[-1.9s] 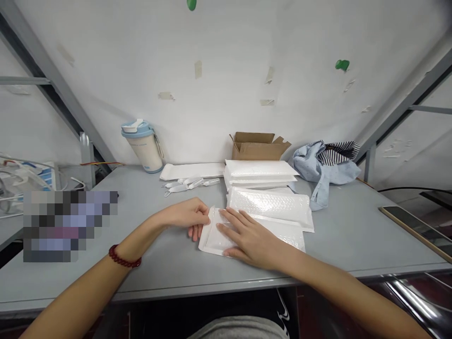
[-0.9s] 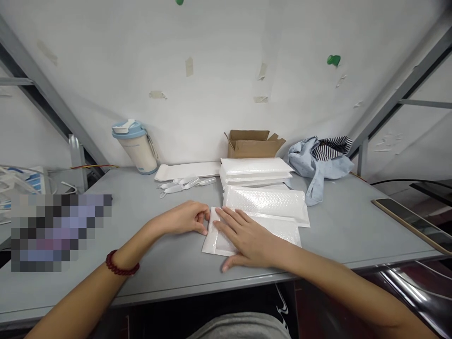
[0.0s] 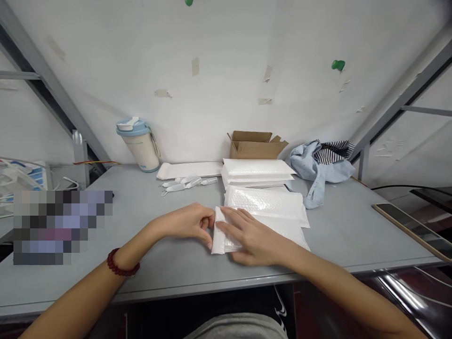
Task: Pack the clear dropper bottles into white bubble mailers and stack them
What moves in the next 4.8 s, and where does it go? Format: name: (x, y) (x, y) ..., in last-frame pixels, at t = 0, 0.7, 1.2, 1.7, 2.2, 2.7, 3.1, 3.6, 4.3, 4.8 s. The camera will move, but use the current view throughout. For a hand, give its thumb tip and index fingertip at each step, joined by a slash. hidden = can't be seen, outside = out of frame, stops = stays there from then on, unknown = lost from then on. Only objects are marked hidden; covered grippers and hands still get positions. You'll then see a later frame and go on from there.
white bubble mailer: (261, 233) (265, 209) (277, 209) (267, 220) (269, 219) (268, 195) (263, 197) (260, 196) (267, 195) (267, 196)
white bubble mailer: (267, 203) (267, 203) (267, 203) (267, 203) (268, 232) (276, 214) (272, 214) (273, 213) (265, 215) (265, 215)
left hand: (214, 245)/(208, 231) (226, 211)/(233, 208) (234, 205)/(223, 216) (239, 221)/(226, 237) (249, 222)/(237, 239) (245, 196)/(237, 208) (242, 197)/(238, 209) (241, 196)/(232, 210) (180, 176)/(179, 171) (183, 175)/(182, 173)
right hand: (233, 253)/(217, 224) (250, 227)/(238, 215) (304, 171)/(303, 185) (291, 185)/(304, 201) (286, 186)/(305, 200) unknown

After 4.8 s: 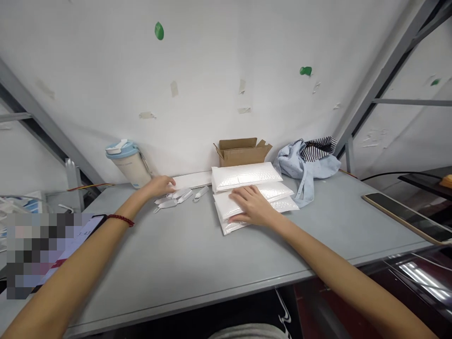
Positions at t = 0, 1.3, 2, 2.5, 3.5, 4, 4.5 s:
white bubble mailer: (189, 181) (219, 192) (211, 214) (215, 258) (219, 251) stops
left hand: (175, 189)/(174, 187) (189, 205)/(193, 207) (177, 212)/(186, 203) (180, 229)/(179, 231) (172, 207)/(172, 202) (173, 196)/(172, 194) (182, 217)/(186, 217)
right hand: (228, 222)/(230, 200) (257, 181)/(248, 186) (246, 191)/(249, 179) (187, 272)/(180, 223) (195, 242)/(192, 220) (198, 237)/(197, 215) (198, 236)/(198, 213)

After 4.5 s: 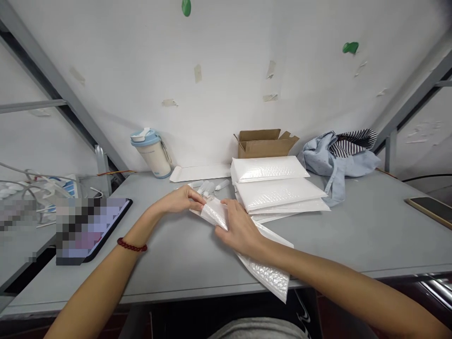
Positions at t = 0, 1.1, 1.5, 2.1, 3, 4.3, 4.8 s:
white bubble mailer: (246, 243) (246, 245) (247, 244) (248, 247) (248, 247) (248, 256) (248, 255)
clear dropper bottle: hidden hidden (194, 185) (191, 186) (208, 202) hidden hidden
left hand: (204, 207)/(207, 208) (203, 195)/(203, 195) (208, 211)/(209, 214) (193, 191)/(190, 190) (207, 210)/(209, 210) (217, 207)/(215, 219) (219, 207)/(208, 216)
right hand: (220, 227)/(220, 204) (220, 227)/(221, 206) (220, 228)/(220, 207) (218, 229)/(219, 208) (217, 230)/(218, 208) (212, 236)/(218, 208) (212, 236)/(218, 210)

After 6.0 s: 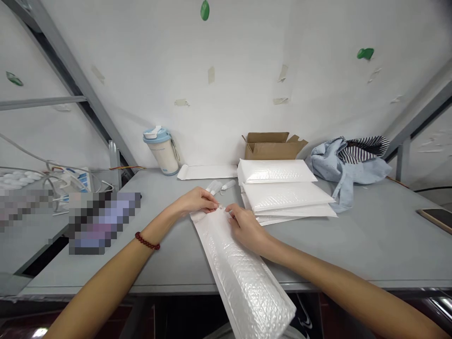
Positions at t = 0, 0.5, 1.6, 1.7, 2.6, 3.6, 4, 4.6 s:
white bubble mailer: (237, 269) (241, 267) (232, 257) (233, 264) (236, 276) (221, 274) (273, 224) (291, 170)
left hand: (220, 207)/(219, 207) (210, 213)/(206, 223) (212, 207)/(214, 205) (213, 215)/(215, 210) (206, 230)/(220, 220) (214, 214)/(217, 214) (215, 189)/(216, 193) (246, 164)/(241, 168)
right hand: (234, 219)/(224, 212) (237, 222)/(229, 221) (233, 208)/(231, 208) (223, 210)/(230, 197) (234, 215)/(227, 215) (233, 222)/(230, 219) (223, 217)/(217, 229) (221, 231)/(217, 226)

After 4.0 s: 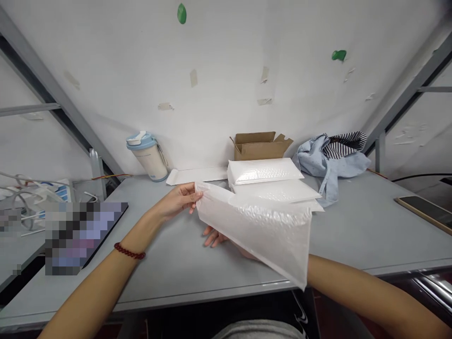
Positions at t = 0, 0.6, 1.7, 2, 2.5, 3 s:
white bubble mailer: (256, 226) (272, 170) (259, 174) stops
white bubble mailer: (198, 174) (198, 174) (195, 172) (188, 154) (203, 142) (203, 242)
left hand: (204, 193)/(205, 196) (234, 165)/(228, 169) (180, 189)/(191, 180) (164, 172)/(171, 165) (171, 167)/(171, 167) (178, 189)/(180, 195)
right hand: (213, 220)/(208, 234) (212, 235)/(208, 230) (208, 252)/(200, 252) (212, 233)/(207, 230) (218, 200)/(210, 208) (212, 217)/(213, 208)

